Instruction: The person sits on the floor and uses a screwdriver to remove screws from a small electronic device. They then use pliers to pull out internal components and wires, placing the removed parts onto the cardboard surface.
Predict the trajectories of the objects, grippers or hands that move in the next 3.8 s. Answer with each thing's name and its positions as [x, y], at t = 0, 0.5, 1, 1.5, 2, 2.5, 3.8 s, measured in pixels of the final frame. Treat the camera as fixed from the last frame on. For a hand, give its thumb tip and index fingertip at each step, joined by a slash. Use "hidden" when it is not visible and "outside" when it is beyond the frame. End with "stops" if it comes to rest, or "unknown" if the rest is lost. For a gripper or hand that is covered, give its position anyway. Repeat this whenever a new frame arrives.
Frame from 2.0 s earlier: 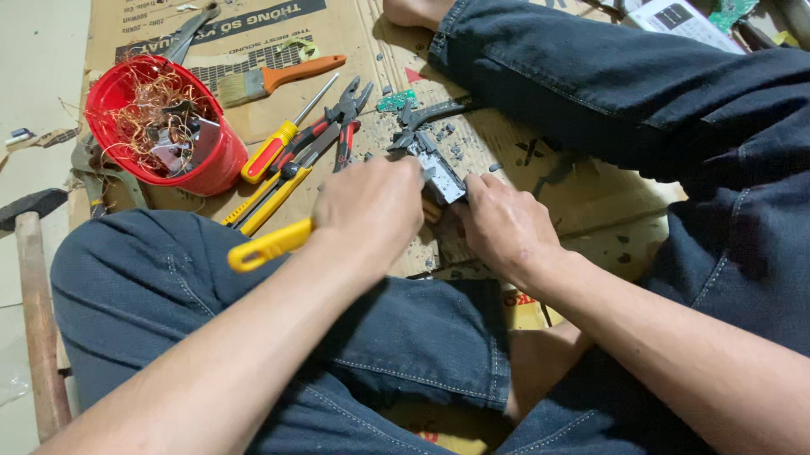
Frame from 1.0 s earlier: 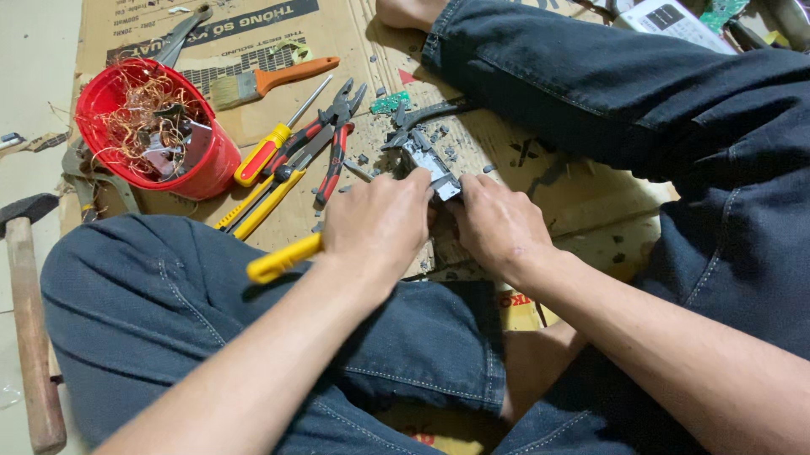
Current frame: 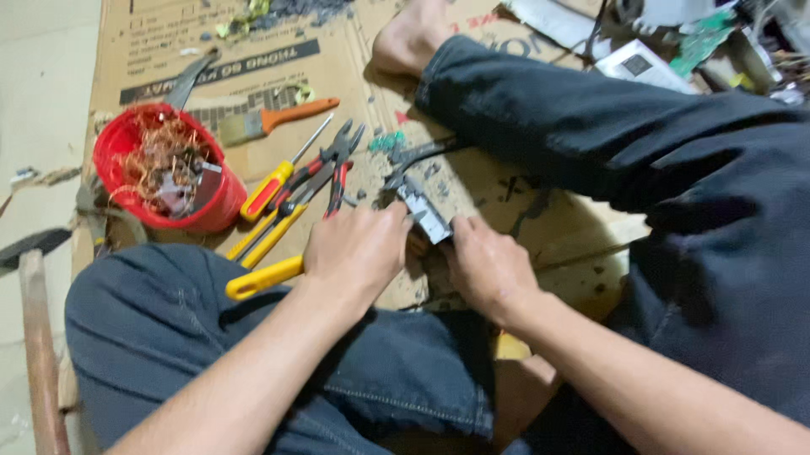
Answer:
yellow-handled knife: [294, 268] [295, 269] [295, 257] [290, 228] [300, 252] [288, 246] [308, 253]
left hand: [397, 230]/[398, 234] [397, 220]/[393, 234] [384, 207]/[390, 211] [389, 199]/[398, 209] [396, 217]/[402, 226] [390, 211]/[394, 224] [390, 225]/[401, 227]
right hand: [446, 250]/[457, 241] [451, 247]/[457, 237] [462, 242]/[458, 225] [459, 260]/[460, 242] [458, 260]/[460, 247] [452, 258]/[459, 247] [451, 255]/[459, 244]

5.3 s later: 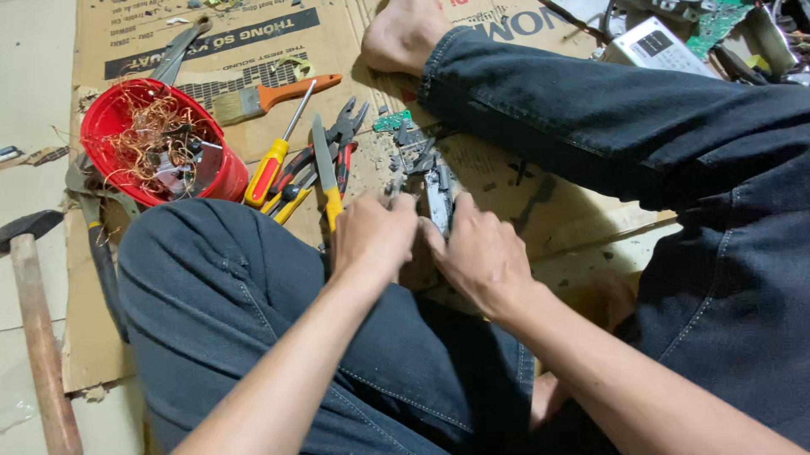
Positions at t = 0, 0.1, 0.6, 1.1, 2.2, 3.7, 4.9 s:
small black and silver electronic device: [438, 201] [434, 208] [432, 203] [439, 192] [439, 179] [440, 198] [435, 186]
wooden-handled screwdriver: [394, 193] [417, 191] [421, 215] [435, 204] [437, 191] hidden hidden
left hand: [408, 211]/[407, 231] [414, 215]/[411, 225] [424, 265]/[420, 226] [441, 259]/[436, 213] [456, 220]/[442, 195] [422, 238]/[429, 204] [448, 230]/[434, 208]
right hand: [425, 222]/[460, 216] [426, 230]/[455, 208] [447, 246]/[453, 208] [447, 228]/[455, 186] [445, 238]/[448, 218] [441, 236]/[455, 197] [442, 238]/[445, 212]

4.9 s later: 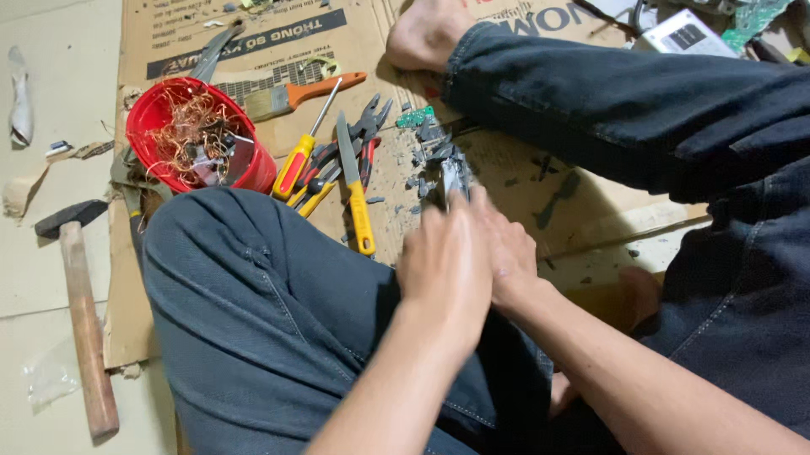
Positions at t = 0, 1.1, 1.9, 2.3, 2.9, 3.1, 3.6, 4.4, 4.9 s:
left hand: [466, 220]/[452, 199] [462, 209]/[441, 186] [468, 196]/[444, 180] [463, 220]/[451, 192] [454, 226]/[442, 191] [451, 211]/[438, 177] [460, 198]/[442, 182] [454, 207]/[441, 180] [448, 213]/[437, 189]
right hand: [459, 229]/[463, 205] [460, 233]/[463, 203] [459, 240]/[463, 192] [456, 237]/[460, 191] [453, 214]/[462, 200] [458, 229]/[463, 202] stops

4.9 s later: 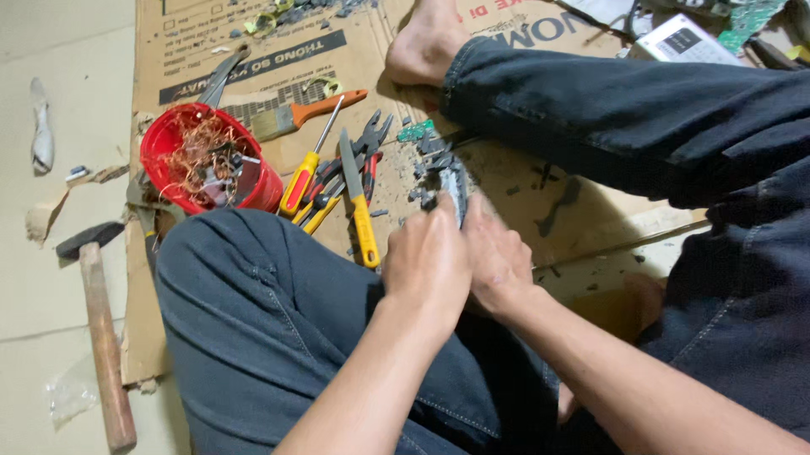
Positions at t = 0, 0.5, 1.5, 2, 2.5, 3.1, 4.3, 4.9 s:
small black and silver electronic device: [452, 188] [464, 208] [455, 195] stops
left hand: [453, 225]/[442, 201] [433, 221]/[443, 205] [437, 231]/[448, 211] [435, 235]/[446, 215] [435, 228]/[443, 206] [434, 236]/[442, 209] [431, 220]/[436, 205] [439, 227]/[438, 207]
right hand: [462, 243]/[469, 208] [467, 236]/[483, 210] [461, 224]/[474, 204] stops

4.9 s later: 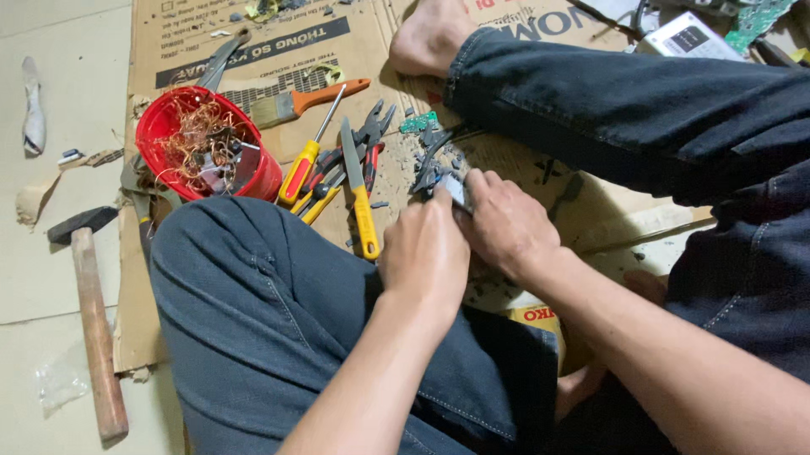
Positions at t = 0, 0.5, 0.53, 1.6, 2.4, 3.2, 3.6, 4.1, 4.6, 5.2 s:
left hand: [439, 223]/[438, 203] [426, 226]/[431, 207] [427, 227]/[431, 207] [440, 235]/[441, 212] [453, 248]/[431, 209] [451, 243]/[430, 211] [461, 245]/[434, 213] [461, 243]/[431, 209] [460, 238]/[434, 203] [450, 233]/[431, 203]
right hand: [457, 226]/[472, 202] [445, 183]/[466, 189] [442, 179]/[463, 184] [466, 207]/[484, 203] [446, 231]/[458, 225] [433, 221]/[453, 221] [432, 226]/[453, 221] [425, 228]/[452, 220] [434, 230]/[454, 220] [448, 238]/[458, 224]

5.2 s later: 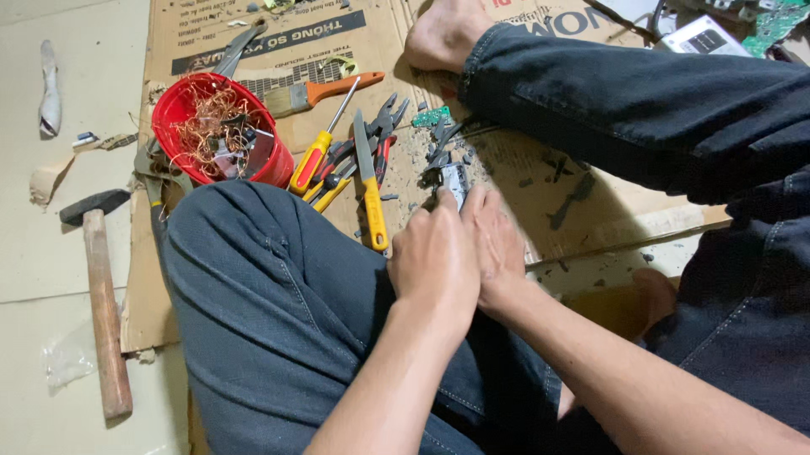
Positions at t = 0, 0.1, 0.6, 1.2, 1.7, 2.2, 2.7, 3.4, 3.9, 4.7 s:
yellow-handled knife: [370, 179] [370, 179] [370, 179] [370, 179] [370, 179] [370, 179] [367, 143] [423, 178] [387, 201] [381, 206]
small black and silver electronic device: [454, 183] [454, 182] [462, 181] [464, 187] [465, 183] [465, 189] [493, 180] [487, 185] [473, 196] [472, 196]
wooden-handled screwdriver: hidden hidden [431, 200] [434, 186] [434, 197] [434, 208] [433, 219] stops
left hand: [462, 220]/[443, 191] [462, 205]/[442, 186] [436, 233]/[435, 207] [427, 227]/[437, 195] [441, 225]/[447, 196] [433, 222]/[440, 201] [384, 172]/[368, 170] [430, 159]/[423, 176] [442, 175]/[417, 189] [431, 180]/[414, 197]
right hand: [458, 227]/[469, 214] [459, 229]/[470, 214] [479, 207]/[490, 191] [462, 198]/[491, 193] [465, 203]/[490, 193] [468, 207]/[490, 192] [495, 208]/[523, 202] [491, 213]/[510, 199] [475, 222]/[496, 210] [472, 223]/[495, 210]

